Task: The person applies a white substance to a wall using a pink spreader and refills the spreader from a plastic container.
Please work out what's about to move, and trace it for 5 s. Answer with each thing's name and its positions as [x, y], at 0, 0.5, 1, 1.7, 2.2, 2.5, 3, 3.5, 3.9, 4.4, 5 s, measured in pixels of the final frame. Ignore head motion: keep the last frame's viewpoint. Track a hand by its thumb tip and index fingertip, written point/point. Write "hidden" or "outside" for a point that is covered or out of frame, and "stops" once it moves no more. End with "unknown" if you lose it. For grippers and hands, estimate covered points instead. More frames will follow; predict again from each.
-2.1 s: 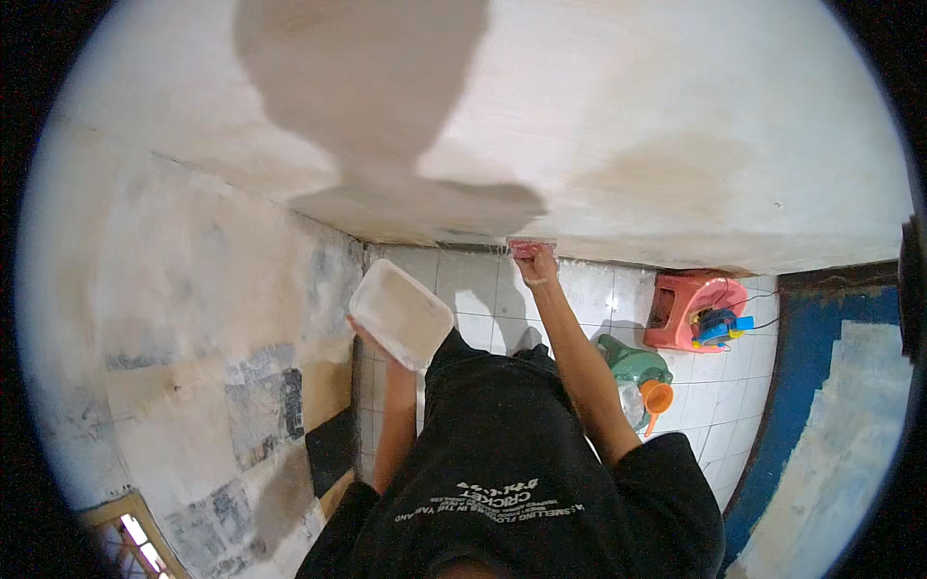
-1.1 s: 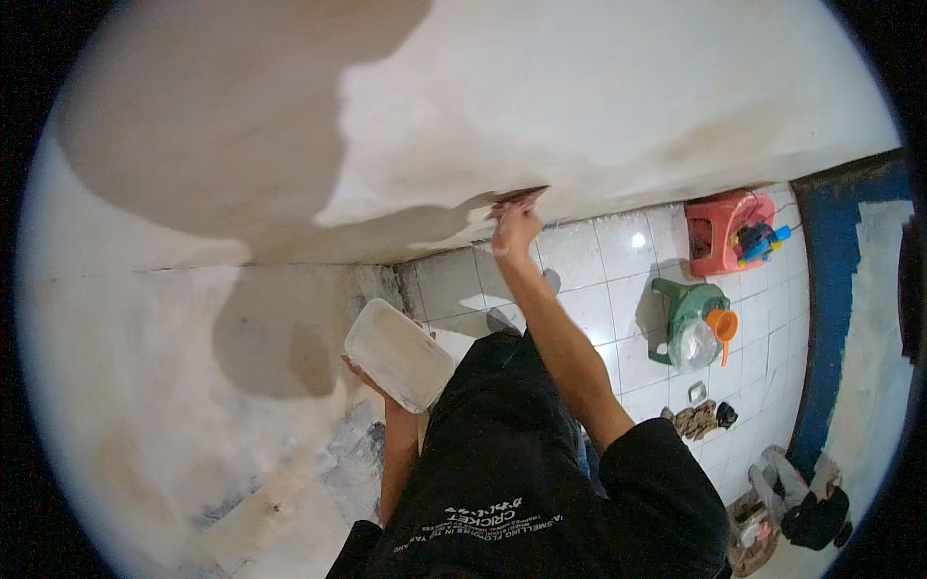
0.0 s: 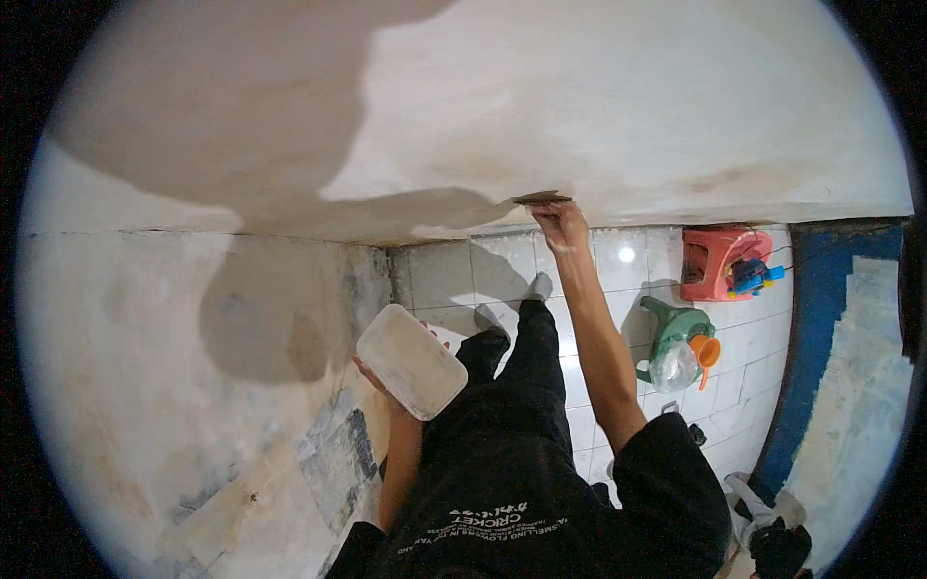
pink plastic spreader: [546, 206] [529, 219] [532, 301] [441, 285] [442, 278] [433, 291] [434, 292] [462, 272] [462, 292] [466, 286] [466, 285]
white rectangular plastic container: [411, 362] [423, 353] [462, 291] [461, 280] [457, 280] [468, 272] [476, 276] [481, 292] [485, 293] [486, 295] [472, 283]
left hand: [353, 366]/[396, 322] [406, 345]/[428, 315] [392, 295]/[433, 255] [397, 303]/[434, 256] [393, 304]/[431, 257] [401, 297]/[442, 254] [406, 297]/[449, 253] [415, 299]/[462, 251] [420, 295]/[465, 255] [417, 290]/[467, 252] [404, 283]/[451, 236]
right hand: [558, 198]/[547, 192] [541, 216]/[532, 208] [557, 309]/[556, 279] [459, 320]/[450, 285] [461, 316]/[450, 279] [463, 325]/[447, 294] [470, 324]/[453, 298] [492, 306]/[479, 283] [489, 316]/[479, 296] [489, 309]/[483, 289] [486, 296]/[482, 276]

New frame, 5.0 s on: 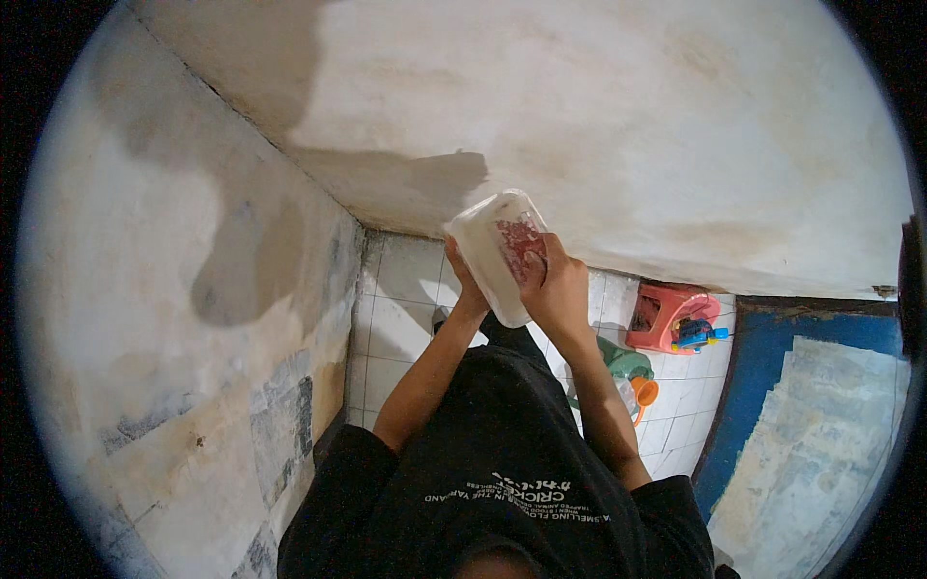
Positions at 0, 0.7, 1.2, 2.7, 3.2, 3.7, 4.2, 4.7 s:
pink plastic spreader: [520, 246] [489, 267] [500, 266] [552, 237] [535, 248] [517, 241] [530, 227] [532, 205]
white rectangular plastic container: [501, 256] [501, 258] [495, 263] [503, 246] [497, 241] [499, 239] [502, 238] [512, 240]
left hand: [441, 237]/[493, 212] [435, 244]/[487, 221] [434, 247]/[484, 222] [431, 239]/[484, 203] stops
right hand: [535, 259]/[535, 242] [503, 276]/[507, 262] [512, 272]/[516, 259] [570, 249]/[569, 240] [555, 255]/[556, 249] [543, 246]/[543, 231] [554, 233]/[551, 223] [557, 215]/[555, 199]

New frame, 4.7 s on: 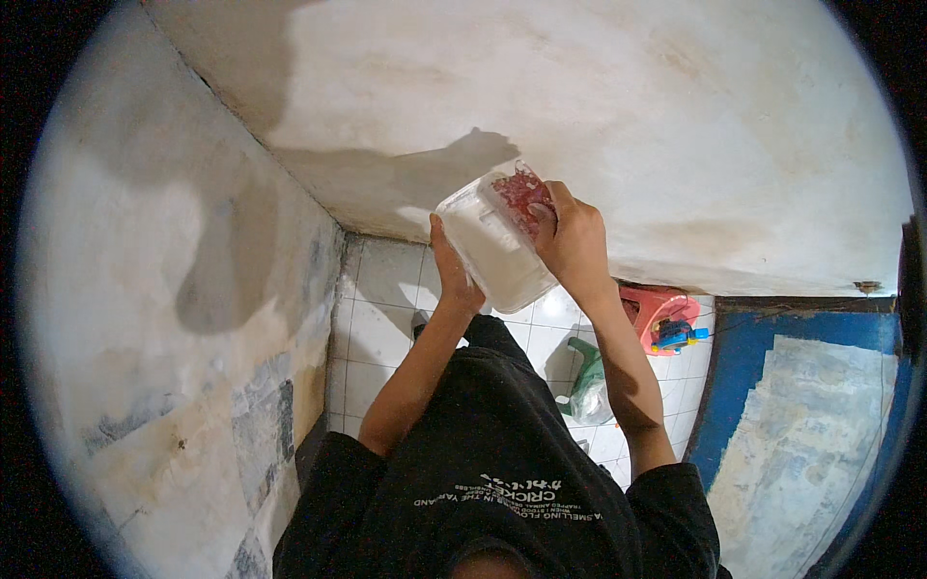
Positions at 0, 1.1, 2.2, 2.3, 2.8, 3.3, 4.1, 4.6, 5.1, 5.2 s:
pink plastic spreader: [521, 200] [506, 238] [512, 237] [504, 238] [492, 240] [512, 232] [499, 247] [505, 254] stops
white rectangular plastic container: [500, 236] [498, 244] [497, 243] [497, 246] [499, 247] [493, 250] [489, 256] [496, 258] stops
left hand: [433, 216]/[472, 200] [451, 220]/[495, 211] [441, 225]/[487, 212] [440, 226]/[482, 213] [446, 226]/[476, 218] [444, 229]/[472, 219] [445, 233]/[472, 226] [447, 235]/[475, 223] [450, 239]/[485, 231] [450, 236]/[485, 231]
right hand: [546, 209]/[544, 194] [532, 239]/[531, 232] [529, 240]/[531, 234] [523, 244]/[525, 238] [514, 250]/[520, 241] [524, 240]/[531, 236] [511, 259]/[517, 250] [523, 262]/[529, 253] stops

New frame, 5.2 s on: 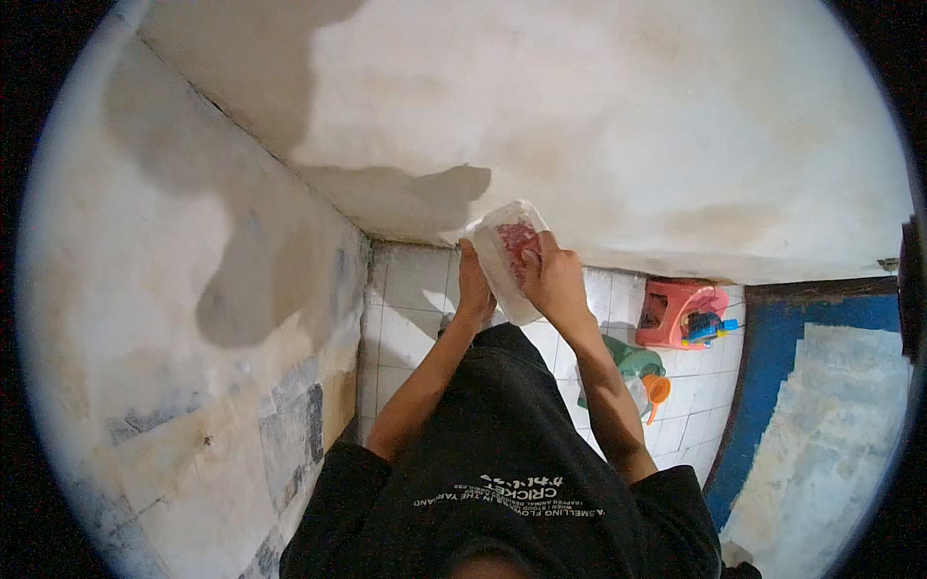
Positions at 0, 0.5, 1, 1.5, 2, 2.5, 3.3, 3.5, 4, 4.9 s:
pink plastic spreader: [519, 249] [523, 262] [583, 252] [593, 261] [543, 222] [543, 224] [566, 225] [546, 204] [574, 203] [570, 240]
white rectangular plastic container: [510, 261] [529, 266] [543, 261] [530, 261] [453, 283] [452, 293] [471, 268] [470, 271] [445, 290] [463, 289]
left hand: [460, 239]/[496, 232] [483, 240]/[515, 235] [497, 236]/[528, 230] [485, 240]/[511, 230] [406, 279]/[426, 262] [403, 296]/[424, 274] [417, 271]/[437, 249] [415, 273]/[438, 249] [393, 293]/[413, 267] [414, 284]/[433, 265]
right hand: [530, 255]/[536, 248] [540, 268]/[546, 261] [591, 253]/[596, 245] [617, 272]/[606, 262] [553, 219]/[545, 212] [547, 218]/[541, 216] [568, 230]/[556, 218] [551, 202]/[541, 193] [574, 210]/[565, 203] [572, 231]/[564, 228]

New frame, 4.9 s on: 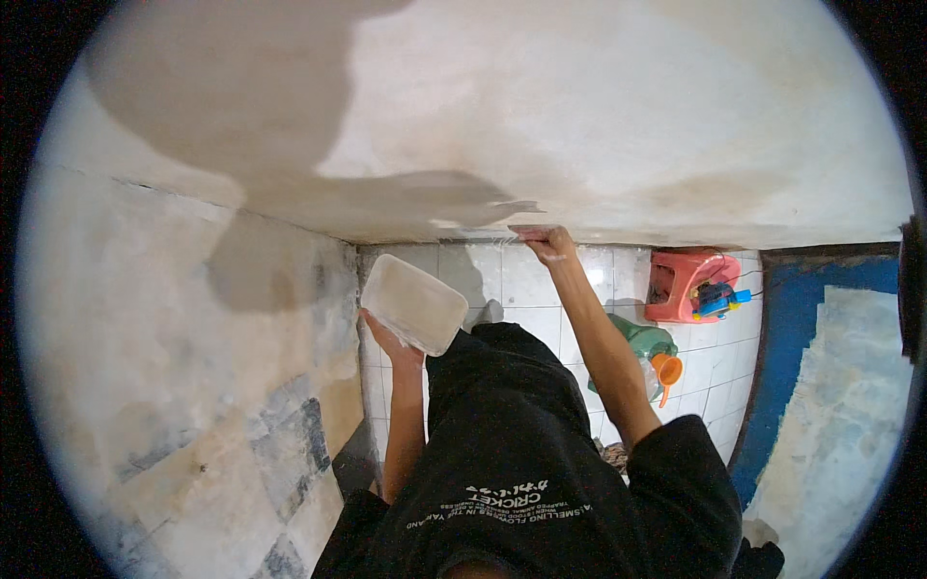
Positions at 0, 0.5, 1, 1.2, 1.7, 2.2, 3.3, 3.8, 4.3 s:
pink plastic spreader: [532, 230] [575, 233] [585, 227] [558, 232] [540, 241] [506, 245] [511, 241] [534, 245] [557, 234]
white rectangular plastic container: [414, 304] [397, 303] [407, 307] [413, 300] [402, 320] [399, 330] [399, 336] [395, 336] [402, 332]
left hand: [361, 309]/[382, 284] [348, 309]/[369, 283] [359, 309]/[379, 286] [363, 300]/[385, 275] [353, 325]/[375, 297] [352, 334]/[371, 310] [351, 340]/[368, 316] [349, 341]/[368, 318] [353, 333]/[374, 313]
right hand: [533, 220]/[524, 217] [578, 228]/[567, 219] [592, 233]/[580, 219] [564, 212]/[548, 208] [546, 226]/[532, 223] [514, 227]/[500, 225] [512, 224]/[503, 222] [538, 229]/[527, 225] [572, 228]/[559, 218]

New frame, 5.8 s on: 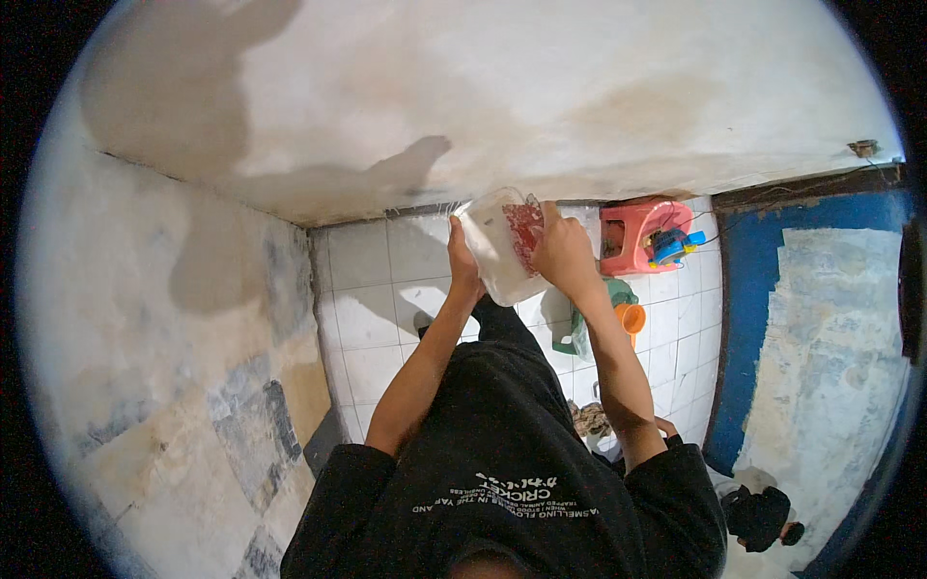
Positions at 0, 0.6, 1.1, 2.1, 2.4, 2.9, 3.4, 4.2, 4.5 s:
pink plastic spreader: [523, 232] [584, 214] [607, 209] [602, 127] [608, 159] [568, 155] [575, 145] [553, 146] [561, 167]
white rectangular plastic container: [503, 246] [568, 216] [574, 205] [496, 221] [488, 225] [467, 250] [459, 252] [422, 260] [424, 255]
left hand: [451, 217]/[487, 209] [527, 182]/[549, 180] [537, 174]/[557, 172] [452, 210]/[469, 199] [436, 217]/[464, 204] [421, 247]/[437, 229] [414, 244]/[429, 228] [378, 247]/[393, 235] [376, 245]/[399, 229]
right hand: [533, 235]/[543, 213] [600, 207]/[602, 197] [620, 210]/[615, 206] [596, 133]/[592, 121] [619, 146]/[606, 145] [578, 151]/[567, 145] [583, 142]/[583, 138] [552, 152]/[543, 150] [562, 160]/[557, 159]

